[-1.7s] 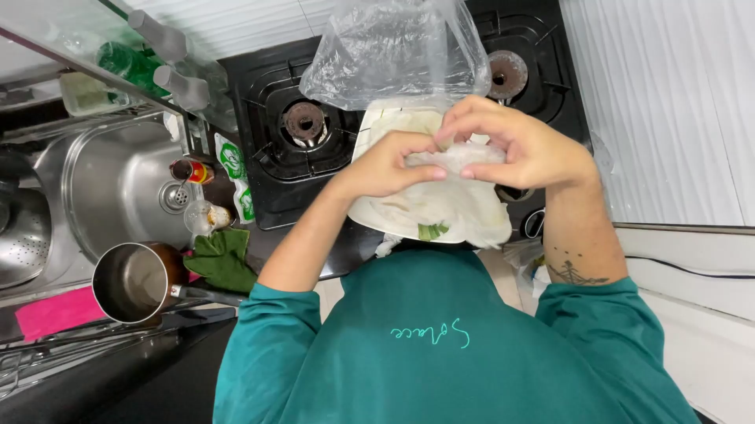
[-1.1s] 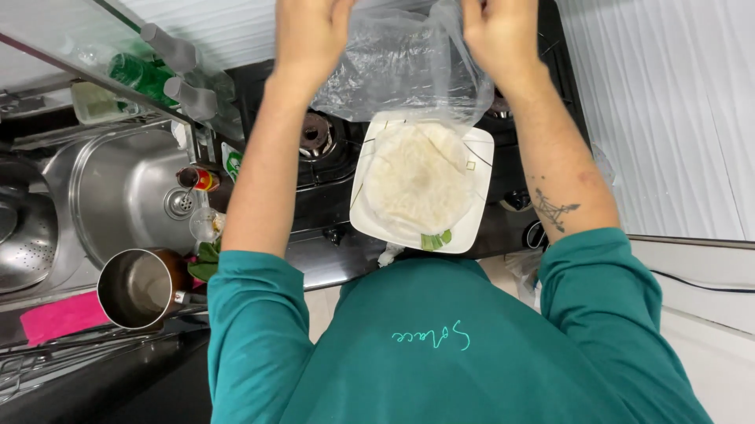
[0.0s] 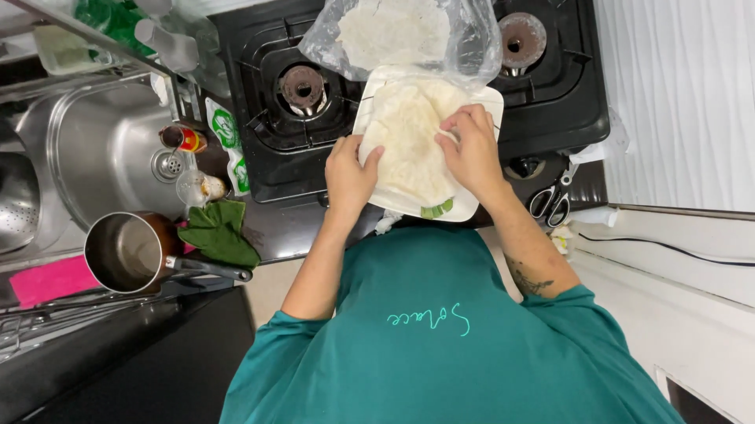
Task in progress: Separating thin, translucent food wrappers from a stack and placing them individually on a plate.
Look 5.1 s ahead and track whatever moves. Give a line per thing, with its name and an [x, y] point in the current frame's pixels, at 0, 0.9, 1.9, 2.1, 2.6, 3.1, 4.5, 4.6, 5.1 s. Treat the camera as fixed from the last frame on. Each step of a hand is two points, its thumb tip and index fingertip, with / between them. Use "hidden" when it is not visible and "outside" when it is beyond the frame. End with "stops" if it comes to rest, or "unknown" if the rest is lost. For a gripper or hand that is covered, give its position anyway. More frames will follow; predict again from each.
left hand: [379, 149]/[367, 142] [397, 165]/[380, 125] [408, 162]/[393, 141] [400, 164]/[395, 141] [402, 171]/[403, 146] [413, 166]/[410, 153] [419, 168]/[399, 143] [424, 165]/[396, 136] [395, 162]/[403, 156]
right hand: [439, 139]/[446, 128] [405, 178]/[411, 163] [423, 165]/[409, 167] [425, 163]/[412, 162] [422, 164]/[416, 158] [422, 158]/[419, 162] [423, 154]/[432, 161] [420, 157]/[426, 164] [411, 159]/[431, 132]

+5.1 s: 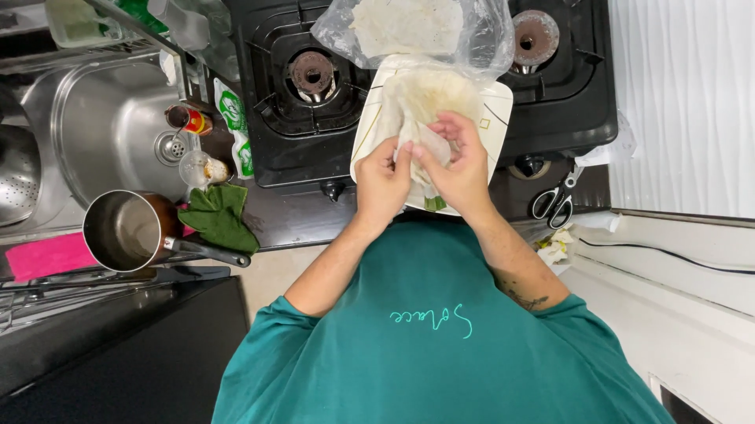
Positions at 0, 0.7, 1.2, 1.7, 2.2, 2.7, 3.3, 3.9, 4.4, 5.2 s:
left hand: [403, 147]/[411, 142] [410, 156]/[415, 120] [409, 154]/[412, 117] [402, 148]/[403, 111] [408, 141]/[404, 114] [408, 140]/[408, 121] [407, 141]/[404, 121] [407, 138]/[407, 114] [414, 141]/[406, 110] [415, 134]/[413, 115]
right hand: [419, 145]/[441, 119] [423, 131]/[423, 121] [426, 124]/[420, 119] [431, 120]/[427, 110] [415, 129]/[417, 121] [415, 135]/[417, 119] [419, 129]/[418, 117] [420, 129]/[424, 113] [423, 123]/[414, 118] [427, 115]/[426, 113]

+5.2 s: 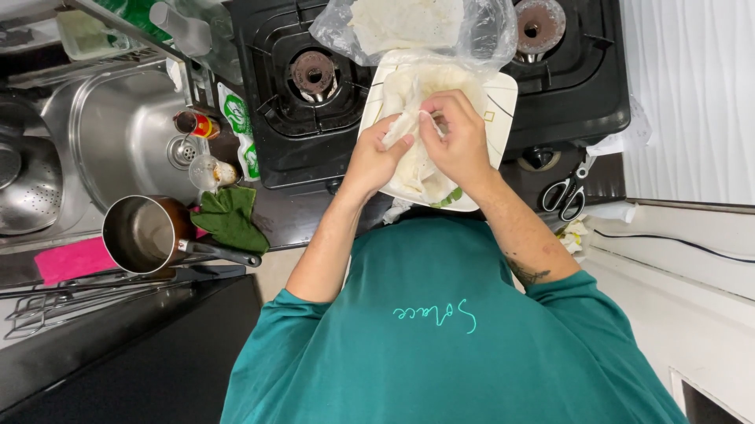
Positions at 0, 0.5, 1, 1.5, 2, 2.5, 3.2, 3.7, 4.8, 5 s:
stack of round pale wrappers: [418, 125] [417, 126] [420, 123] [422, 124] [425, 131] [426, 132] [423, 131] [431, 145] [428, 158] [429, 159]
left hand: [415, 131]/[413, 112] [409, 137]/[409, 112] [406, 124]/[413, 108] [414, 131]/[414, 114] [412, 128]/[415, 115] [416, 119]/[420, 109] [412, 124]/[424, 122] [420, 139]/[427, 144] [414, 144]/[424, 145] [420, 147]/[433, 139]
right hand: [424, 112]/[424, 110] [424, 114]/[428, 119] [422, 119]/[426, 113] [425, 117]/[424, 114] [421, 113]/[424, 108] [448, 103]/[449, 101] [435, 105]/[441, 101] [435, 117]/[438, 119] [438, 121]/[432, 118] [448, 111]/[440, 104]

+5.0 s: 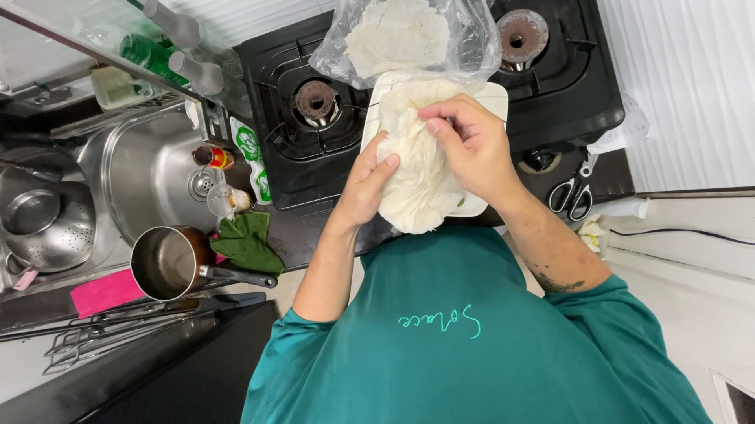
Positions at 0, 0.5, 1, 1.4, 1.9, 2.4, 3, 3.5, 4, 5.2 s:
stack of round pale wrappers: [415, 163] [394, 140] [388, 133] [418, 133] [430, 112] [437, 119] [443, 121] [441, 124] [436, 135] [444, 132]
left hand: [404, 151]/[417, 144] [361, 129]/[370, 114] [381, 134]/[358, 112] [414, 157]/[394, 143] [456, 157]/[427, 115] [427, 138]/[449, 118] [447, 135]/[437, 127] [435, 130]/[422, 125] [414, 124]/[407, 124] [429, 129]/[402, 126]
right hand: [429, 118]/[421, 113] [419, 149]/[423, 118] [423, 157]/[428, 142] [463, 115]/[462, 106] [461, 136]/[467, 95] [463, 129]/[456, 107] [447, 133]/[447, 113] [445, 131]/[452, 111] [455, 124]/[450, 123] [463, 121]/[452, 134]

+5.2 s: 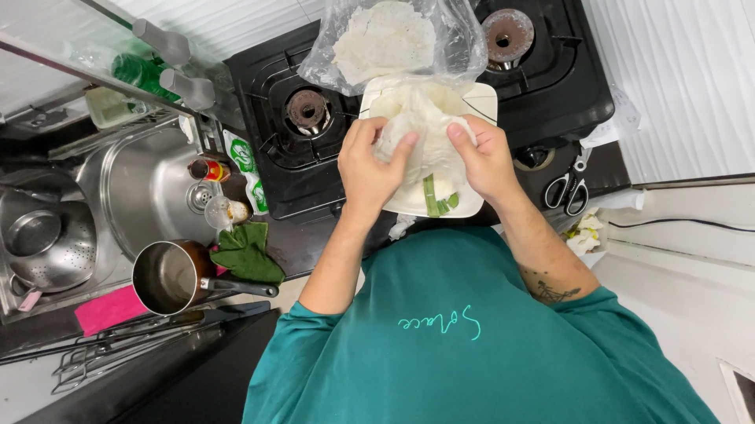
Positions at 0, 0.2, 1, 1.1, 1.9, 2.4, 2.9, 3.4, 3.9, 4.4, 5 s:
stack of round pale wrappers: [432, 135] [430, 135] [433, 133] [435, 136] [431, 140] [432, 139] [433, 143] [430, 147] [430, 144] [425, 119] [446, 140]
left hand: [416, 134]/[390, 132] [430, 142]/[400, 127] [433, 144]/[406, 131] [427, 139]/[415, 132] [407, 129]/[414, 133] [410, 131]/[400, 133] [412, 131]/[415, 129] [395, 128]/[391, 130] [406, 128]/[403, 135] [419, 137]/[397, 135] [423, 134]/[419, 133]
right hand: [451, 124]/[441, 137] [444, 131]/[434, 129] [431, 128]/[433, 128] [432, 130]/[434, 128] [432, 120]/[432, 121] [429, 122]/[430, 121] [420, 139]/[425, 132] [431, 136]/[442, 123] [429, 124]/[428, 114] [438, 134]/[436, 126] [450, 110]/[449, 89]

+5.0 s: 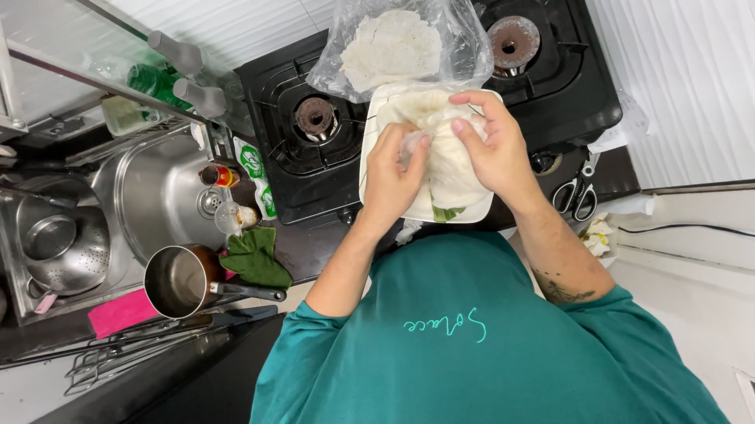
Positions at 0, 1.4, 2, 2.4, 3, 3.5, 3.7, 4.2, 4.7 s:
stack of round pale wrappers: [451, 147] [451, 143] [438, 132] [448, 142] [456, 143] [456, 144] [457, 140] [466, 152] [520, 114]
left hand: [427, 142]/[424, 140] [414, 147]/[413, 146] [421, 135]/[419, 136] [397, 137]/[395, 139] [369, 128]/[368, 131] [414, 131]/[412, 123] [397, 125]/[399, 125] [429, 138]/[407, 120] [361, 122]/[360, 126]
right hand: [454, 117]/[453, 97] [439, 146]/[461, 93] [445, 137]/[458, 94] [455, 130]/[465, 85] [472, 127]/[476, 96] [470, 130]/[474, 99] [474, 130]/[480, 99] [475, 139]/[479, 106] [553, 100]/[569, 70]

